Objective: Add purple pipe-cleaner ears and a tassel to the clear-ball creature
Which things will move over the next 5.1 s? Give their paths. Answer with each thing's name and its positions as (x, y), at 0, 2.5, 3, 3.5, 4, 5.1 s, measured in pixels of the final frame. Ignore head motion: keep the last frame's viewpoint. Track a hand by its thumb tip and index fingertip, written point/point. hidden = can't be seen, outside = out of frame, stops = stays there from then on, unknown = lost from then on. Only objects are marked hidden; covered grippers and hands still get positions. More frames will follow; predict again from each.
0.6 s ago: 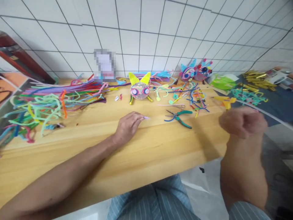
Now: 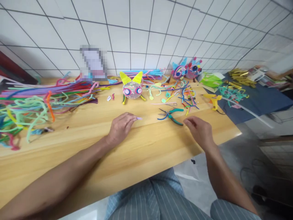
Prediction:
small purple pipe-cleaner coil: (139, 118) (144, 125) (142, 123) stops
left hand: (135, 119)/(138, 120) (140, 125)/(143, 126) (136, 123)/(141, 123) (137, 122)/(140, 122) (138, 122)/(141, 122) (141, 124)/(140, 125)
right hand: (182, 120)/(185, 126) (231, 163)/(233, 167) (144, 122)/(140, 121) (146, 119)/(141, 122) (148, 118)/(142, 120) (145, 123)/(141, 124)

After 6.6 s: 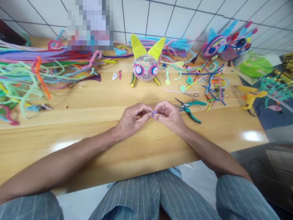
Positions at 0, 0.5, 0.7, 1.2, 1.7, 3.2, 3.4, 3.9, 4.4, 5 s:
small purple pipe-cleaner coil: (154, 113) (152, 112) (152, 112) (150, 109) (149, 107) stops
left hand: (152, 114)/(153, 114) (153, 113)/(151, 113) (153, 112)/(150, 112) (152, 108)/(147, 109) (151, 107)/(146, 107) stops
right hand: (151, 117)/(156, 112) (152, 115)/(154, 111) (153, 115)/(154, 111) (154, 114)/(151, 107) (155, 113)/(151, 106) (155, 117)/(150, 104) stops

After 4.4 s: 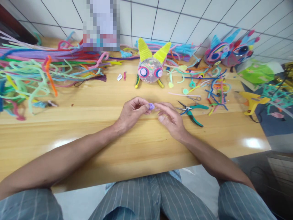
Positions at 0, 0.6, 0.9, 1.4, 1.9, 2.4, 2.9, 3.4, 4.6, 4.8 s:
right hand: (159, 117)/(153, 105) (158, 117)/(153, 105) (158, 117)/(153, 106) (157, 118)/(153, 106) (157, 118)/(152, 106) (157, 118)/(152, 106) (158, 116)/(153, 108) (164, 115)/(153, 109) stops

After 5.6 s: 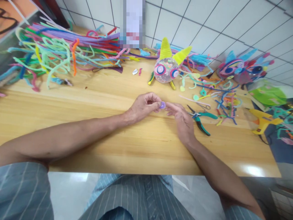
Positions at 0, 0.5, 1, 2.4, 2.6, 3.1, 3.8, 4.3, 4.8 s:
small purple pipe-cleaner coil: (163, 105) (163, 104) (162, 102) (160, 98) (160, 98) (161, 99) stops
left hand: (166, 105)/(160, 104) (165, 104)/(159, 102) (165, 102)/(159, 101) (162, 96)/(158, 97) (162, 96)/(158, 97) (162, 98)/(157, 98) stops
right hand: (177, 112)/(164, 104) (178, 111)/(166, 102) (176, 112)/(165, 101) (170, 118)/(162, 100) (168, 119)/(161, 100) (171, 118)/(163, 100) (171, 109)/(170, 112) (175, 106)/(174, 113) (175, 109)/(179, 105)

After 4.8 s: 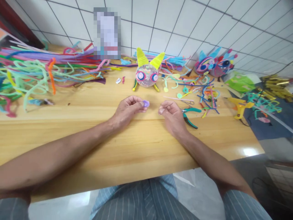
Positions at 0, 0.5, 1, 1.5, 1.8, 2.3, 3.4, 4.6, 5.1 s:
yellow hot glue gun: (241, 106) (241, 106) (241, 106) (241, 106) (241, 106) (241, 106) (241, 106) (236, 84) (178, 104)
left hand: (147, 103)/(142, 103) (148, 104)/(143, 103) (149, 103)/(144, 102) (149, 101)/(144, 103) (151, 105)/(147, 105) (151, 107)/(147, 107) (149, 106)/(145, 107) (146, 101)/(143, 104) (146, 103)/(145, 105)
right hand: (159, 109)/(163, 105) (163, 105)/(163, 103) (148, 108)/(150, 108) (148, 103)/(149, 106) (149, 105)/(150, 108) (150, 106)/(150, 109) (193, 114)/(192, 115) (217, 93)/(217, 88) (171, 113)/(169, 110)

